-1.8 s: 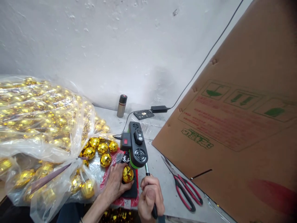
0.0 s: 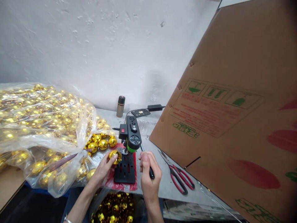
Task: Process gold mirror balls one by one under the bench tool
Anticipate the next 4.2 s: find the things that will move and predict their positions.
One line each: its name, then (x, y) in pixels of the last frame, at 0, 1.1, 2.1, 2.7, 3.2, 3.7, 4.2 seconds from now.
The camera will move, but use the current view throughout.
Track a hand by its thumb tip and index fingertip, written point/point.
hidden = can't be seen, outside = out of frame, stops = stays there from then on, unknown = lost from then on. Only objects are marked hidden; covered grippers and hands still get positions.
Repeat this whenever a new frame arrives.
gold mirror ball: (115, 157) (126, 164) (127, 166) (128, 166) (127, 166) (128, 165) (124, 200)
drill press lever with black grip: (148, 165) (148, 165) (146, 172) (146, 173) (145, 172) (142, 173) (148, 167)
left hand: (116, 154)/(117, 152) (128, 167)/(127, 157) (128, 170)/(126, 159) (128, 170)/(126, 159) (129, 170)/(126, 160) (129, 169)/(126, 159) (111, 160)/(112, 149)
right hand: (146, 155)/(139, 165) (145, 155)/(139, 164) (144, 167)/(137, 175) (142, 169)/(136, 175) (144, 167)/(137, 175) (140, 169)/(134, 176) (145, 158)/(138, 168)

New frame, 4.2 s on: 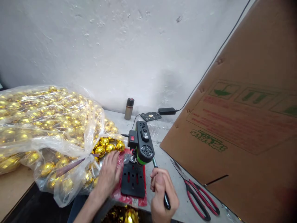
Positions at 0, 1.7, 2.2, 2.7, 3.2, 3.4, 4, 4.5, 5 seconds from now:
gold mirror ball: (120, 146) (132, 173) (134, 174) (135, 174) (135, 174) (135, 175) (136, 174) (135, 179) hidden
drill press lever with black grip: (162, 188) (164, 187) (161, 190) (159, 191) (158, 191) (158, 191) (155, 190) (166, 183) (161, 188)
left hand: (117, 168)/(119, 155) (133, 178)/(133, 165) (136, 181)/(134, 167) (137, 181)/(135, 169) (137, 181)/(135, 169) (137, 182)/(135, 168) (137, 182)/(135, 168) (135, 192)/(135, 172) (118, 147)/(116, 142)
right hand: (158, 175)/(150, 187) (159, 173)/(152, 184) (157, 179)/(149, 189) (156, 185)/(147, 192) (155, 184)/(148, 192) (155, 185)/(148, 192) (152, 187)/(144, 194) (162, 168)/(156, 184) (158, 176)/(150, 187)

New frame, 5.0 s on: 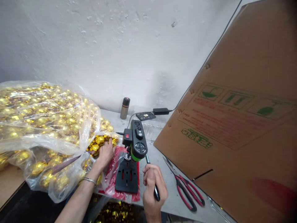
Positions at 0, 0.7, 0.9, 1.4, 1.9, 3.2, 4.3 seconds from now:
gold mirror ball: (110, 142) (114, 155) (115, 160) (124, 167) (128, 169) (130, 170) (130, 171)
drill press lever with black grip: (153, 181) (154, 179) (156, 175) (157, 176) (157, 177) (151, 183) (146, 184)
right hand: (151, 170)/(143, 180) (151, 167)/(144, 179) (153, 161)/(146, 175) (154, 161)/(147, 176) (153, 163)/(146, 176) (148, 176)/(140, 184) (146, 180)/(138, 185)

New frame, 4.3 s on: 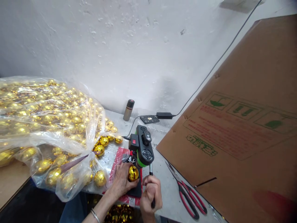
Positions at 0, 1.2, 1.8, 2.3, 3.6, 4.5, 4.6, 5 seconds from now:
gold mirror ball: (99, 151) (98, 149) (126, 165) (131, 170) (133, 172) stops
drill press lever with black grip: (152, 188) (160, 185) (163, 184) (164, 183) (157, 187) (157, 187) (157, 187) (153, 187)
left hand: (135, 179)/(133, 165) (107, 149)/(104, 147) (127, 163)/(125, 156) (131, 172)/(128, 162) (135, 177)/(131, 166) stops
right hand: (153, 183)/(144, 189) (158, 174)/(150, 181) (159, 172)/(152, 181) (160, 171)/(152, 180) (156, 181)/(147, 188) (156, 181)/(147, 188) (156, 181)/(147, 188) (153, 183)/(145, 190)

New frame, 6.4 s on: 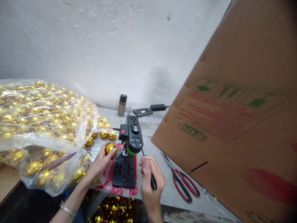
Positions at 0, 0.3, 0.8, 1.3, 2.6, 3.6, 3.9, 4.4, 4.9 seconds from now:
gold mirror ball: (111, 151) (118, 162) (126, 165) (126, 166) (127, 166) (126, 191) hidden hidden hidden
gold mirror ball: (112, 135) (112, 135) (112, 135) (112, 135) (112, 135) (112, 135) (112, 135) (114, 136) (110, 150)
left hand: (115, 147)/(112, 145) (122, 159)/(119, 158) (128, 170)/(126, 157) (129, 172)/(127, 160) (129, 172)/(127, 160) (120, 192)/(120, 171) (103, 146)/(106, 141) (115, 141)/(117, 135) (113, 144)/(114, 146)
right hand: (146, 161)/(140, 172) (146, 159)/(141, 170) (146, 162)/(140, 171) (144, 170)/(137, 179) (144, 173)/(136, 179) (146, 162)/(138, 172) (145, 165)/(138, 176) (144, 165)/(137, 175) (146, 161)/(139, 173)

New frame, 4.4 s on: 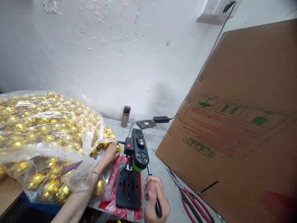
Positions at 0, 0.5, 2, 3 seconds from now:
gold mirror ball: (117, 148) (114, 163) (130, 182) (131, 183)
left hand: (117, 153)/(119, 146) (117, 157)/(117, 159) (131, 190)/(130, 175) (131, 192)/(131, 177)
right hand: (151, 182)/(143, 194) (152, 178)/(145, 191) (151, 184)/(144, 194) (151, 190)/(143, 199)

